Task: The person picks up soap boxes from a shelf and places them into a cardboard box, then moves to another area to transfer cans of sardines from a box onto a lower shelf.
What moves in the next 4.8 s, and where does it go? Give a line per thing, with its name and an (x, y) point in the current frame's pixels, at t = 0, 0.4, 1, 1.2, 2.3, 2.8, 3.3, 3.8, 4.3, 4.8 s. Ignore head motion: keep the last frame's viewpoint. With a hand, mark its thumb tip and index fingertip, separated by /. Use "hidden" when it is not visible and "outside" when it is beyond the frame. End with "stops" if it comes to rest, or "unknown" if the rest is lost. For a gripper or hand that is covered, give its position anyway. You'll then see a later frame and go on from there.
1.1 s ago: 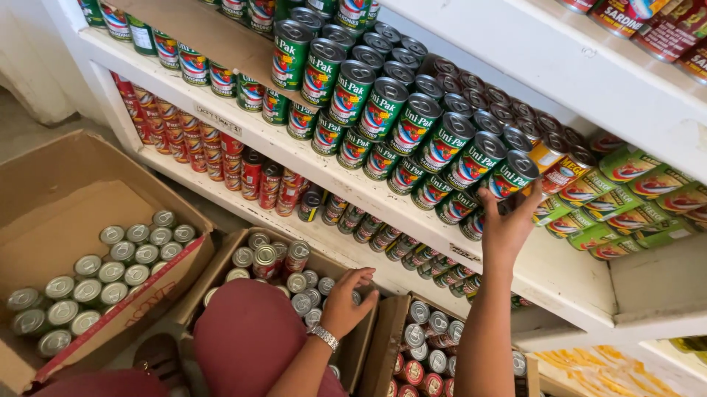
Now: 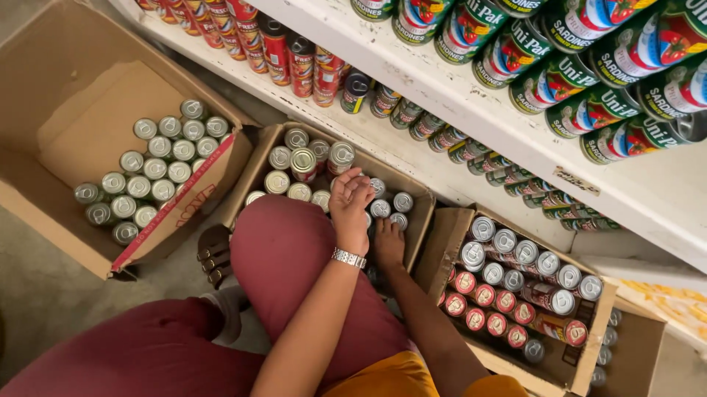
green Uni-Pak sardine can: hidden (390, 226) (401, 205) (391, 191) (411, 186) (439, 198) (437, 199) (431, 200) (428, 200) (423, 200)
green Uni-Pak sardine can: hidden hidden hidden hidden (499, 242) (602, 230) (663, 177) (660, 153) (654, 129) (625, 90)
left hand: (365, 183)/(359, 170) (375, 186)/(374, 175) (387, 228)/(385, 197) (399, 210)/(377, 180) (409, 191)/(418, 184) (423, 212)/(435, 189) (429, 217)/(425, 190) (425, 216)/(418, 190) (423, 217)/(416, 191) (418, 219)/(409, 189)
right hand: (379, 232)/(381, 218) (392, 232)/(400, 210) (421, 202)/(406, 203) (363, 246)/(366, 233) (519, 218)/(481, 195) (566, 232)/(537, 195) (571, 173)/(633, 160) (574, 161)/(628, 148) (580, 148)/(617, 128) (577, 127)/(608, 94)

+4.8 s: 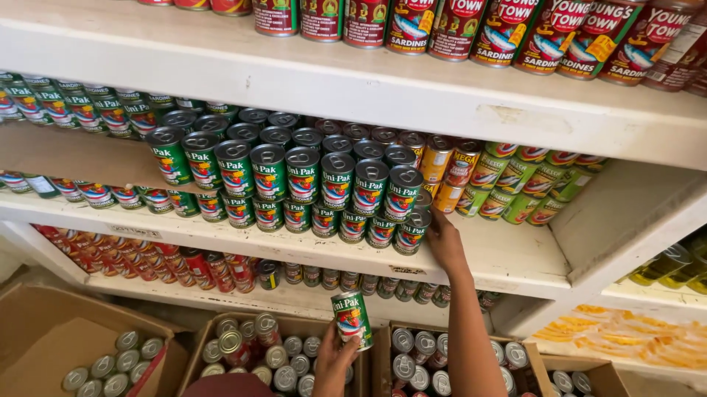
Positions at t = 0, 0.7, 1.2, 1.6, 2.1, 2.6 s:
green Uni-Pak sardine can: (352, 320) (379, 316) (454, 219) (435, 183) (434, 172) (443, 171)
left hand: (355, 338)/(343, 317) (376, 339)/(351, 299) (362, 360)/(345, 323) (363, 358)/(350, 326) (363, 351)/(350, 321) (321, 331)/(306, 314)
right hand: (427, 229)/(432, 205) (375, 341)/(377, 315) (437, 234)/(453, 218) (422, 201)/(440, 180) (425, 194)/(447, 172) (445, 216)/(467, 193)

